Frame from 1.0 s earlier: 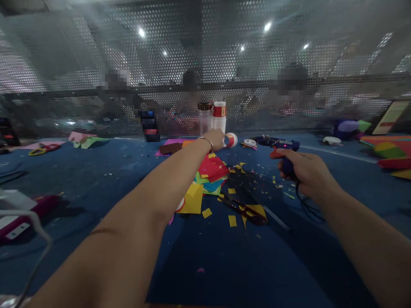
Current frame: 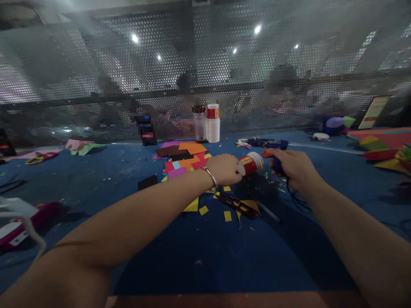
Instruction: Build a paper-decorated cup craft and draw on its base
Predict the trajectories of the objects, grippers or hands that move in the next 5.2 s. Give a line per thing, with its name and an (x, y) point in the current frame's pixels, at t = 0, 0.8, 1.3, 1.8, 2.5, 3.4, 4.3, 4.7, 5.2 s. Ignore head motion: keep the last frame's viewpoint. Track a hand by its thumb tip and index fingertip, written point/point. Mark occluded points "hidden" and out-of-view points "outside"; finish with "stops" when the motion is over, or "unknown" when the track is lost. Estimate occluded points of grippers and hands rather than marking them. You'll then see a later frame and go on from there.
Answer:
blue hot glue gun: (274, 146) (286, 147) (268, 159) hidden hidden (254, 166) stops
red and white paper cup: (250, 163) (247, 155) (242, 158) (239, 157) stops
cut cup base with yellow paper: (190, 206) (190, 206) (190, 206) (190, 206) (171, 197) (196, 187) (194, 193) (190, 190) (178, 175)
dark scissors: (236, 204) (236, 204) (236, 204) (236, 204) (236, 204) (236, 204) hidden hidden (225, 198)
left hand: (239, 176)/(235, 174) (242, 163)/(237, 161) (233, 159)/(231, 155) (184, 186)/(184, 176) (175, 208)/(171, 196) (192, 200)/(196, 171) (198, 199)/(193, 190) (194, 190)/(192, 182) (182, 174)/(183, 170)
right hand: (267, 152)/(266, 157) (275, 154)/(277, 158) (260, 165)/(265, 172) unknown

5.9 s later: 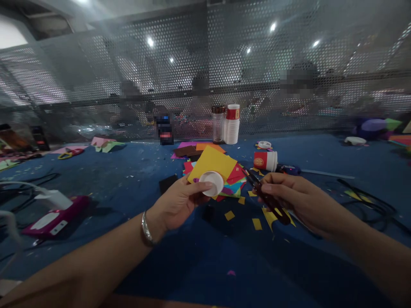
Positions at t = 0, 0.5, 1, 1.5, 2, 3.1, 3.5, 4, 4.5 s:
cut cup base with yellow paper: (211, 181) (212, 177) (218, 181) (221, 182) (224, 185) (226, 189) (227, 192) (227, 194) (226, 188)
dark scissors: (265, 195) (250, 192) stops
left hand: (215, 184)/(211, 177) (214, 182)/(206, 172) (221, 190)/(217, 175) (225, 191)/(218, 179) (230, 194)/(225, 182) (232, 200)/(223, 183) (231, 203)/(224, 185) (229, 205)/(224, 185) (229, 199)/(216, 183)
right hand: (257, 185)/(265, 196) (242, 197)/(239, 190) (247, 191)/(238, 190) (250, 190)/(238, 187) (249, 193)/(235, 187) (252, 194)/(238, 194) (251, 195)/(238, 197) (252, 197)/(241, 199) (253, 194)/(241, 194)

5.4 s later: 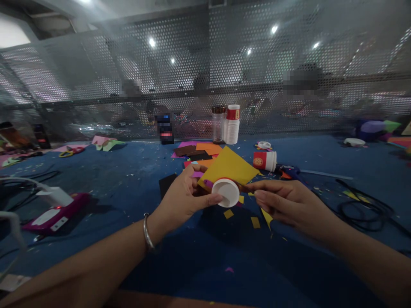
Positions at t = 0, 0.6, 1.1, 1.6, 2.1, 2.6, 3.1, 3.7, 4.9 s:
cut cup base with yellow paper: (225, 190) (229, 191) (229, 191) (228, 191) (229, 192) (230, 193) (228, 193) (227, 194) (227, 199)
right hand: (248, 194)/(241, 196) (251, 193)/(239, 195) (251, 191)/(239, 195) (254, 191)/(261, 210) (252, 191)/(239, 196) (253, 192)/(238, 196) (254, 194)/(239, 198) (251, 198)/(240, 199) (251, 200)/(239, 203)

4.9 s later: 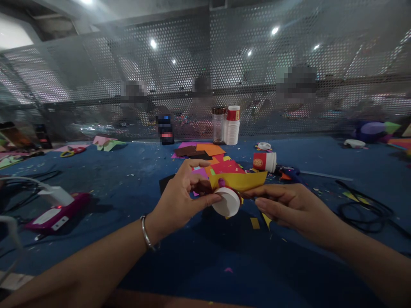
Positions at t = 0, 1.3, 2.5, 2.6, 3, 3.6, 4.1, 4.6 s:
cut cup base with yellow paper: (227, 199) (227, 206) (223, 201) (220, 197) (226, 203) (234, 219) (230, 210) (232, 217)
dark scissors: (249, 196) (249, 201) (249, 198) (250, 195) (251, 182) (252, 186) (251, 187) (249, 193)
left hand: (223, 197)/(209, 166) (223, 203)/(217, 177) (221, 194)/(211, 163) (218, 191)/(209, 162) (225, 201)/(215, 168) (235, 222)/(230, 183) (229, 220)/(228, 213) (229, 223)/(241, 220)
right hand: (250, 201)/(239, 203) (248, 209)/(237, 207) (250, 207)/(239, 203) (252, 203)/(242, 200) (247, 194)/(243, 182) (245, 196)/(248, 201) (245, 197)/(248, 203) (237, 201)/(246, 206)

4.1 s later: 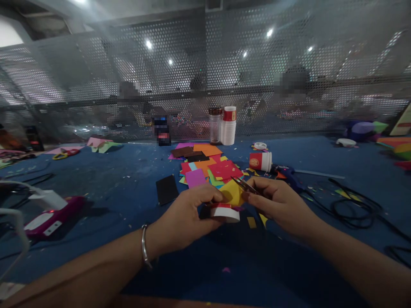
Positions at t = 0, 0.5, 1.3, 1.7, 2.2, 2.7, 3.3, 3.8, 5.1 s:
cut cup base with yellow paper: (226, 210) (228, 216) (219, 203) (213, 197) (214, 199) (213, 201) (214, 200) (216, 199) (226, 211)
dark scissors: (247, 187) (244, 193) (245, 185) (238, 199) (238, 200) (238, 204) (238, 201) (239, 201) (243, 205)
left hand: (226, 220)/(225, 213) (225, 222)/(237, 219) (217, 210)/(229, 192) (209, 202)/(220, 188) (209, 201)/(219, 191) (211, 202)/(221, 191) (207, 200)/(219, 187) (210, 203)/(222, 183) (223, 217)/(230, 180)
right hand: (241, 196)/(244, 202) (233, 201)/(242, 206) (247, 191)/(242, 188) (243, 205)/(237, 211) (242, 204)/(238, 213) (243, 209)/(241, 219) (242, 207)/(239, 214) (243, 207)/(237, 211) (239, 215)/(236, 215)

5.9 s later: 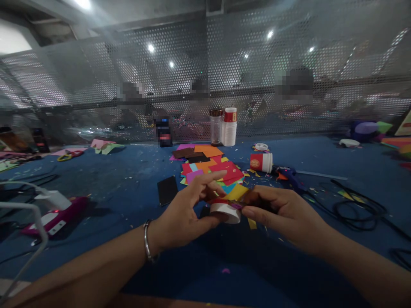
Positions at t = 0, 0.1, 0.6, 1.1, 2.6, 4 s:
left hand: (224, 219)/(226, 177) (224, 218)/(225, 184) (222, 210)/(218, 201) (221, 210)/(223, 198) (227, 216)/(228, 208) (232, 211)/(232, 207)

